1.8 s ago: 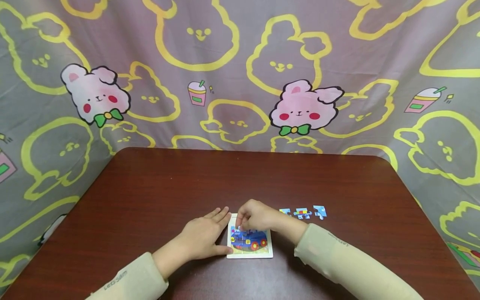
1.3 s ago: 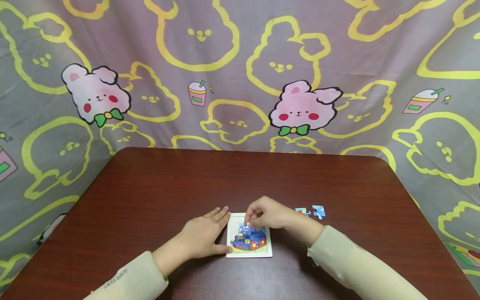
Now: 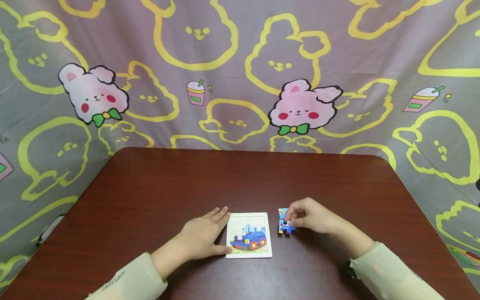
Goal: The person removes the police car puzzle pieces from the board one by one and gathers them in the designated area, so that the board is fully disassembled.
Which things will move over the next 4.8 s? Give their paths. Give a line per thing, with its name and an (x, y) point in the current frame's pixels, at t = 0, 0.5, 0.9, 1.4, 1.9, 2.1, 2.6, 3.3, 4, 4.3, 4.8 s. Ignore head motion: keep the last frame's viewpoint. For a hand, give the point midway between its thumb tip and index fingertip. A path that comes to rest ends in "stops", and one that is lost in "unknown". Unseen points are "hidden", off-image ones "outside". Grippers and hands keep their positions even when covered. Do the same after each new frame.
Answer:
blue puzzle piece with cartoon eye and yellow badge: (248, 233) (248, 233) (248, 233) (248, 233) (248, 234) (248, 233) (248, 233) (248, 232) (249, 230) (257, 228) (269, 228)
right hand: (288, 225) (291, 226) (284, 224) (254, 229) (250, 230) (250, 230) (249, 229) (247, 227) (248, 225) (256, 222) (269, 222)

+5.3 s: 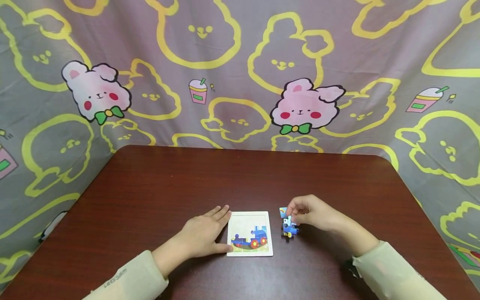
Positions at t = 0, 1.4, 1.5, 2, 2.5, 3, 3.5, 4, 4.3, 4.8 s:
blue puzzle piece with cartoon eye and yellow badge: (289, 227) (307, 229) stops
right hand: (289, 220) (305, 218) (299, 219) (261, 233) (254, 238) (255, 240) (256, 237) (253, 239) (255, 239) (255, 234)

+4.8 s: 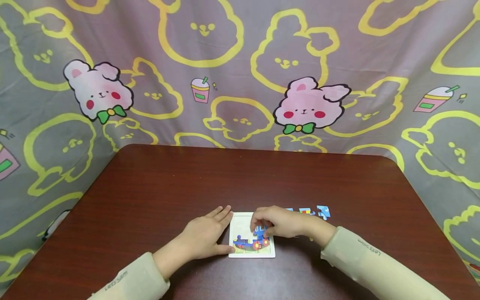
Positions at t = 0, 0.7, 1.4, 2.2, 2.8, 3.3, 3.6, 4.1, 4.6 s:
blue puzzle piece with car rear window: (261, 231) (261, 230) (280, 225) (312, 226) (330, 231) stops
right hand: (257, 236) (258, 228) (277, 222) (308, 222) (324, 227) (324, 229) (323, 227) (317, 223) (278, 226)

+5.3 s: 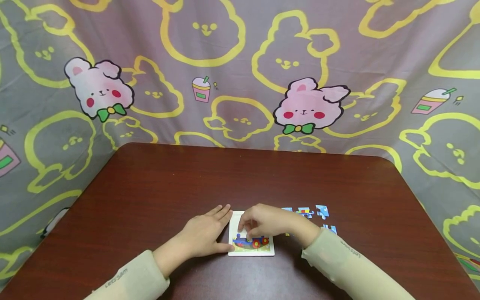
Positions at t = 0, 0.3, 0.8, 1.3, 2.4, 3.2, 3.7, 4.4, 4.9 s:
corner puzzle piece with car front bumper: (239, 243) (239, 243) (239, 243) (239, 242) (240, 242) (257, 239) (273, 242) (293, 247) (297, 249)
right hand: (244, 237) (242, 240) (242, 241) (242, 241) (241, 236) (257, 235) (274, 237) (294, 243) (296, 241)

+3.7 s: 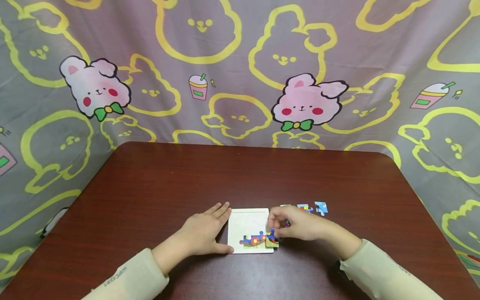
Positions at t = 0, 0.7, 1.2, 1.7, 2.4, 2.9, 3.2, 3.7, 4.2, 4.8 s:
corner puzzle piece with car front bumper: (271, 239) (292, 244) (295, 246) stops
right hand: (272, 234) (293, 240) (295, 238) (287, 232) (256, 240) (256, 242) (254, 243) (255, 241) (254, 242) (262, 239)

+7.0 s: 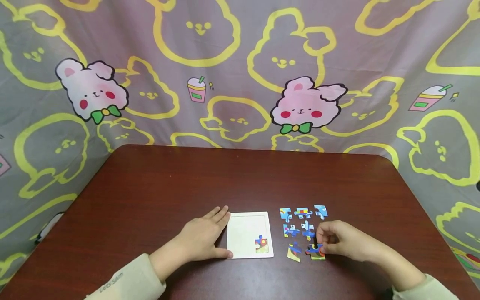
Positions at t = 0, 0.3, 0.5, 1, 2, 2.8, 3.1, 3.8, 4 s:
right hand: (320, 249) (318, 247) (317, 243) (293, 239) (260, 245) (260, 246) (259, 245) (260, 243) (263, 243)

